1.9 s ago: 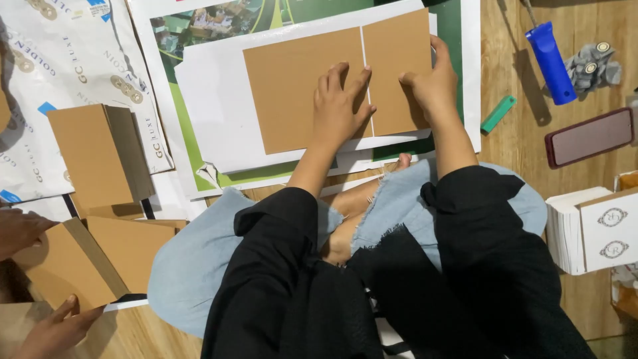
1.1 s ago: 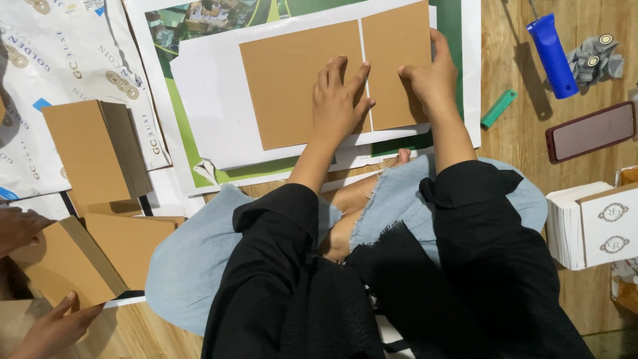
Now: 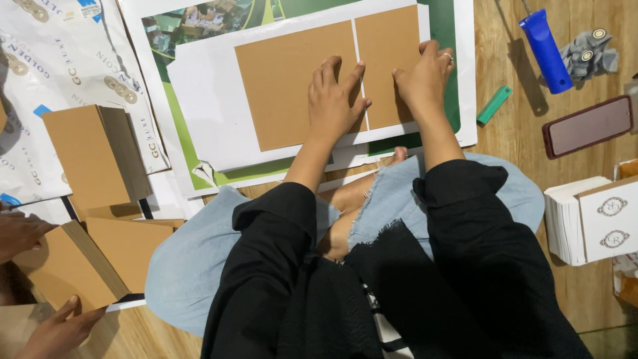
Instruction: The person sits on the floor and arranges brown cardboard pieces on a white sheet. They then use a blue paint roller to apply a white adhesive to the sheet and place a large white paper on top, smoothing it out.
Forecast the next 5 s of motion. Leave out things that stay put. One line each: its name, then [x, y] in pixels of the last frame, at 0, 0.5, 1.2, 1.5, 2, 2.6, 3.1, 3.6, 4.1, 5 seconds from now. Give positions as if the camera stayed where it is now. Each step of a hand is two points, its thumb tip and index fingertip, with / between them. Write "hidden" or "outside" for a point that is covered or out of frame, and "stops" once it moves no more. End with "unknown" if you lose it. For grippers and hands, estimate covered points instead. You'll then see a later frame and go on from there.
narrow brown cardboard piece: [85, 156] [85, 156] [85, 156] [85, 156] [85, 158] [300, 112] [209, 101] [292, 136] [298, 151] [281, 140]
left hand: [367, 100]/[360, 65] [366, 99]/[360, 65] [357, 89]/[354, 54] [141, 115]/[104, 95] [121, 160]/[47, 154] [317, 149]/[249, 93] [204, 107]/[171, 87] [266, 145]/[248, 119] [263, 173]/[245, 138] [251, 153]/[259, 130]
right hand: [397, 71]/[421, 50] [397, 70]/[421, 50] [390, 68]/[417, 49] [396, 70]/[422, 53] [400, 75]/[426, 55] [342, 134]/[334, 118] [320, 117]/[319, 94] [327, 128]/[327, 139] [340, 158]/[336, 163] [306, 148]/[293, 169]

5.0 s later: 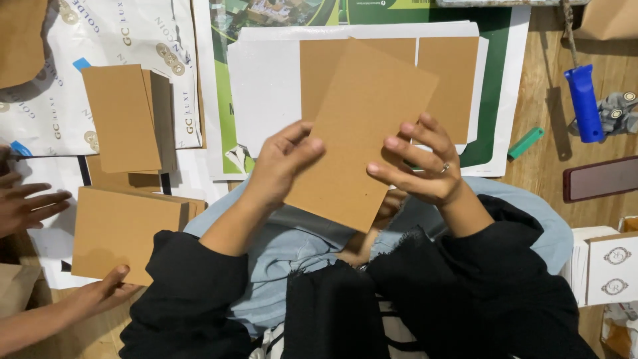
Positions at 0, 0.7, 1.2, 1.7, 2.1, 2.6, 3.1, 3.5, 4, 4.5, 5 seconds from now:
narrow brown cardboard piece: [361, 138] [264, 99] [268, 95] stops
left hand: [324, 145]/[330, 125] [241, 117]/[239, 92] [248, 113]/[238, 88] [243, 119]/[239, 96] [243, 119]/[238, 95] [242, 121]/[239, 96] [239, 116]/[242, 96] [239, 116]/[242, 94] [239, 117]/[242, 94] [238, 116]/[242, 95] [246, 113]/[245, 85]
right hand: [381, 150]/[368, 168] [327, 137]/[324, 114] [294, 149]/[301, 116] [294, 149]/[299, 117] [295, 148]/[299, 117] [297, 152]/[300, 118] [318, 148]/[300, 128] [301, 146]/[300, 128] [301, 145]/[300, 127] [300, 145]/[300, 128] [363, 124]/[366, 88]

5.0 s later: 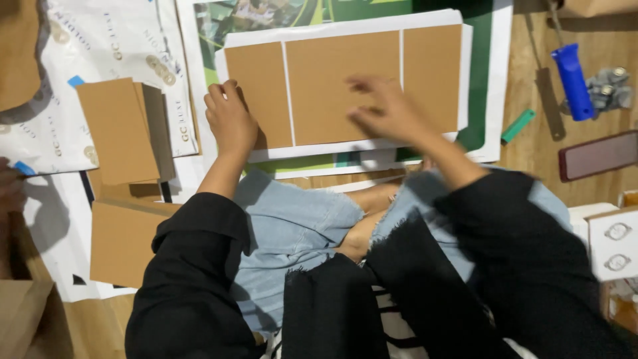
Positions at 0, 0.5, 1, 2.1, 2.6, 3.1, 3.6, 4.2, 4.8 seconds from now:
left hand: [237, 114]/[233, 87] [276, 102]/[284, 81] [278, 107]/[296, 74] [247, 117]/[220, 110] [251, 119]/[219, 109] [401, 160]/[397, 159] [365, 144]/[368, 144] [388, 110]/[389, 72] [371, 89]/[369, 78]
right hand: [350, 115]/[350, 80] [452, 79]/[458, 61] [413, 104]/[416, 77] [450, 106]/[465, 100] [449, 112]/[468, 104] [451, 118]/[467, 88] [464, 118]/[471, 90] [414, 115]/[411, 81] [413, 105]/[418, 80]

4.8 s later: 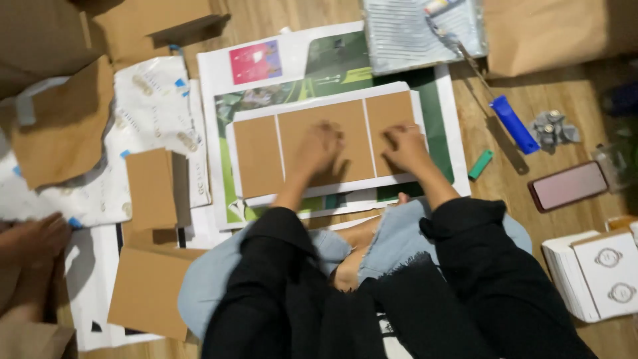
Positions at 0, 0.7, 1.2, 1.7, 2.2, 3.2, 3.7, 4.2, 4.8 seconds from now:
narrow brown cardboard piece: [393, 134] [393, 134] [396, 131] [398, 120] [384, 110] [331, 33] stops
large square brown cardboard piece: [326, 146] [326, 146] [326, 144] [323, 137] [306, 130] [277, 49] stops
narrow brown cardboard piece: [258, 157] [258, 157] [257, 155] [249, 150] [225, 144] [250, 71] stops
white sheet with notched corners: [326, 146] [326, 146] [326, 144] [324, 137] [307, 130] [269, 55] stops
paint roller with blue handle: [500, 106] [500, 106] [500, 106] [500, 106] [500, 106] [500, 106] [509, 97] [459, 74] [435, 78]
left hand: [346, 141]/[345, 134] [247, 165]/[233, 160] [244, 161]/[228, 158] [230, 168]/[217, 155] [218, 165]/[203, 155] [242, 165]/[222, 151] [256, 186]/[256, 162] [254, 183]/[255, 163] [253, 181]/[256, 168]
right hand: [383, 151]/[384, 132] [403, 145]/[425, 132] [418, 147]/[428, 136] [434, 143]/[434, 125] [417, 137]/[418, 114] [456, 117]/[452, 130] [543, 102]/[514, 110] [444, 77]/[454, 71] [426, 91]/[432, 73]

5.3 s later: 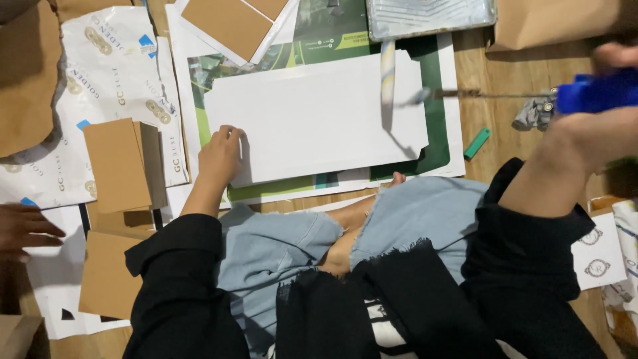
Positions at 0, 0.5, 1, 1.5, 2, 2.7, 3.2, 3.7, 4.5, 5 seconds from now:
paint roller with blue handle: [563, 98] [381, 90] [368, 39] [527, 49] [474, 136] [580, 166] [598, 124] [531, 130] [406, 142] [388, 154]
left hand: [231, 156]/[239, 135] [223, 161]/[221, 126] [210, 156]/[220, 130] [216, 153]/[223, 121] [219, 152]/[223, 121] [217, 160]/[215, 119] [213, 162]/[213, 117] [215, 165]/[213, 119] [226, 166]/[214, 122] [217, 142]/[199, 104]
right hand: outside/[620, 62] [389, 59]/[407, 60] outside/[393, 2] outside/[566, 43] [492, 100]/[527, 100] [633, 137]/[636, 146] outside unknown

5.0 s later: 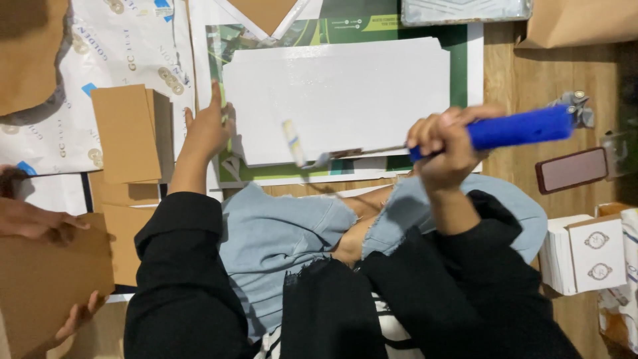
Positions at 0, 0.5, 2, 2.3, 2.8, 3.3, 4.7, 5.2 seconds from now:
paint roller with blue handle: [429, 148] [610, 29] [359, 106] [357, 100] [302, 75] [289, 18] [452, 75] [407, 155]
left hand: [228, 121]/[213, 80] [202, 113]/[180, 79] [196, 105]/[161, 75] [163, 102]/[120, 81] [152, 97]/[113, 80] [156, 99]/[122, 80] [169, 103]/[139, 79] [187, 103]/[161, 74]
right hand: [452, 116]/[471, 119] outside [381, 72]/[391, 81] [368, 57]/[387, 53] [309, 25]/[326, 30] outside [485, 29]/[509, 34] [437, 122]/[452, 128]

